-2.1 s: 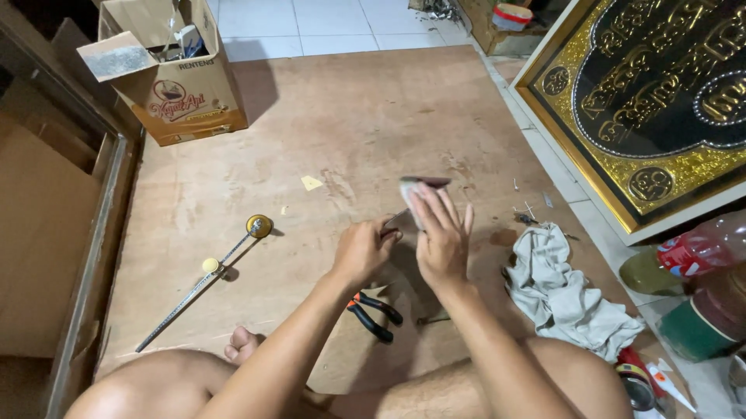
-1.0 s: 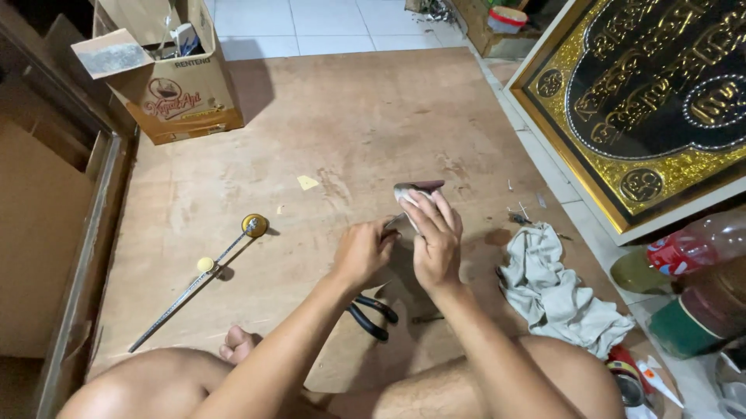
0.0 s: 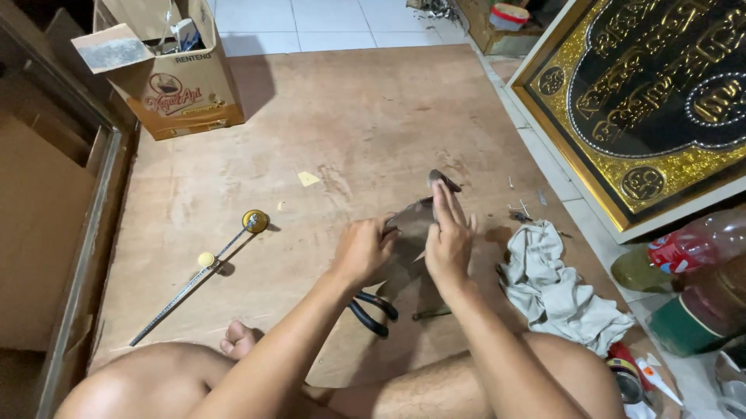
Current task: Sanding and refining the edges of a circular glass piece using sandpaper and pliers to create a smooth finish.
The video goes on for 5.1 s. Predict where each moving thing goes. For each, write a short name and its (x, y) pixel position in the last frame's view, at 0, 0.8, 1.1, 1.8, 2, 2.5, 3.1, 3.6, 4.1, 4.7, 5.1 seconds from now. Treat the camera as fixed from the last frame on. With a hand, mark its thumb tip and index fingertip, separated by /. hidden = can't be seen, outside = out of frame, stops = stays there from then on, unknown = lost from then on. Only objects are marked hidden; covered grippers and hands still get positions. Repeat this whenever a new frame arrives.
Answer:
folded sandpaper: (442, 187) (409, 194) (419, 194) (411, 201) (435, 189) (430, 188) (431, 183) (420, 188) (406, 198) (422, 189) (421, 191)
left hand: (397, 237)/(398, 224) (397, 241)/(396, 240) (401, 239)/(397, 239) (397, 242)/(392, 237) (400, 239)/(397, 237) (399, 239)/(395, 239) stops
right hand: (440, 227)/(433, 182) (414, 217)/(390, 208) (424, 219)/(401, 201) (416, 235)/(390, 207) (436, 231)/(427, 186) (433, 226)/(424, 185) (433, 223)/(426, 179) (426, 227)/(411, 191) (416, 233)/(388, 209) (429, 227)/(410, 192) (427, 226)/(406, 197)

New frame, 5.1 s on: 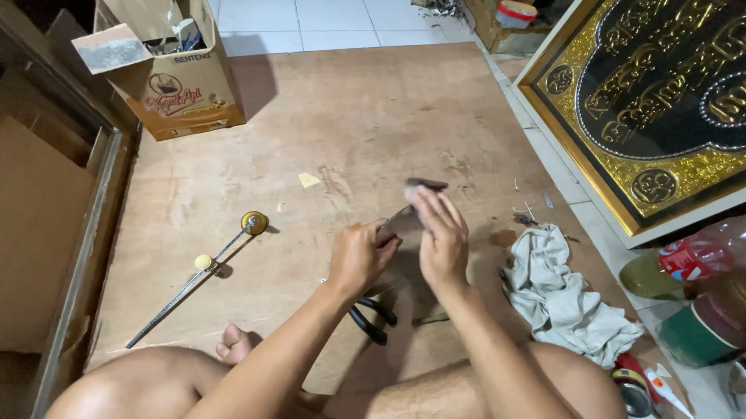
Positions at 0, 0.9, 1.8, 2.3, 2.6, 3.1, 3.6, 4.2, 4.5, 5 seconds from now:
folded sandpaper: (421, 192) (396, 195) (413, 194) (432, 190) (406, 196) (413, 192) (430, 194) (431, 189) (438, 194) (440, 190)
right hand: (427, 227)/(406, 198) (404, 218)/(375, 211) (425, 225)/(404, 193) (436, 232)/(429, 188) (419, 228)/(395, 196) (423, 224)/(404, 193) (438, 229)/(433, 191) (439, 228)/(423, 186) (443, 228)/(435, 189) (449, 230)/(438, 190)

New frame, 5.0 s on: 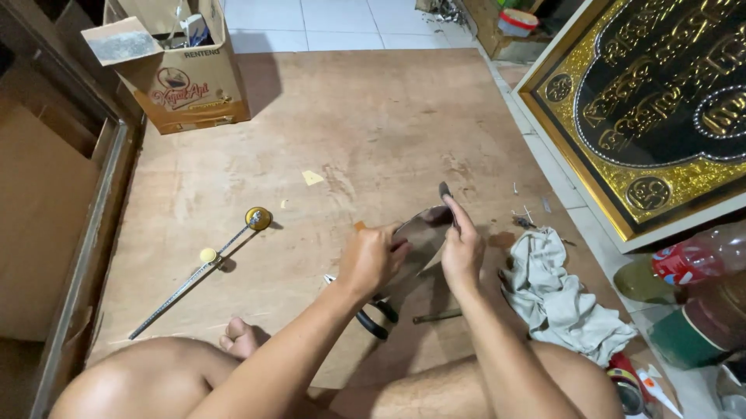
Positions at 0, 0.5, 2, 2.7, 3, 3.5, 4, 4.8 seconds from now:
folded sandpaper: (445, 196) (453, 204) (415, 202) (447, 197) (422, 199) (428, 186) (430, 185) (445, 191)
left hand: (410, 248)/(403, 240) (409, 249)/(398, 243) (405, 249)/(395, 244) (398, 243)/(396, 241) (397, 229)/(391, 234) (394, 236)/(392, 227) (399, 243)/(398, 227) (402, 244)/(401, 232)
right hand: (454, 235)/(444, 196) (458, 237)/(455, 205) (425, 235)/(410, 206) (448, 234)/(443, 198) (430, 236)/(415, 200) (432, 225)/(421, 185) (435, 226)/(420, 186) (446, 234)/(439, 188)

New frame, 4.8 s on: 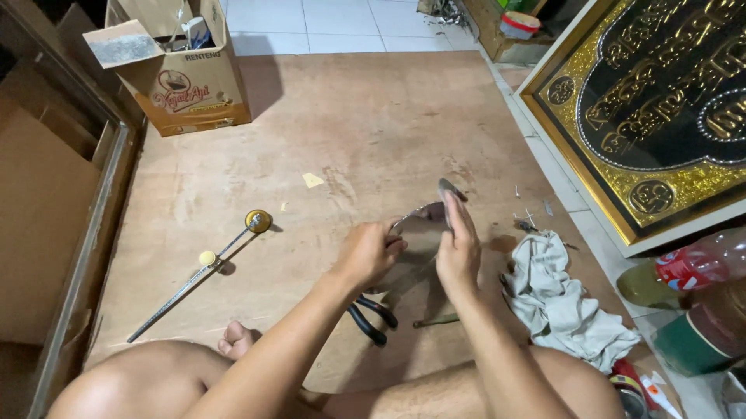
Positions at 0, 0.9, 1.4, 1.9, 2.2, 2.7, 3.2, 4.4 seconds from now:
folded sandpaper: (450, 193) (424, 200) (451, 192) (441, 198) (455, 199) (426, 198) (448, 193) (419, 205)
right hand: (450, 236)/(444, 190) (431, 237)/(413, 204) (454, 236)/(452, 190) (450, 234)/(433, 197) (457, 238)/(453, 194) (439, 228)/(418, 198) (451, 236)/(444, 193) (431, 235)/(407, 204)

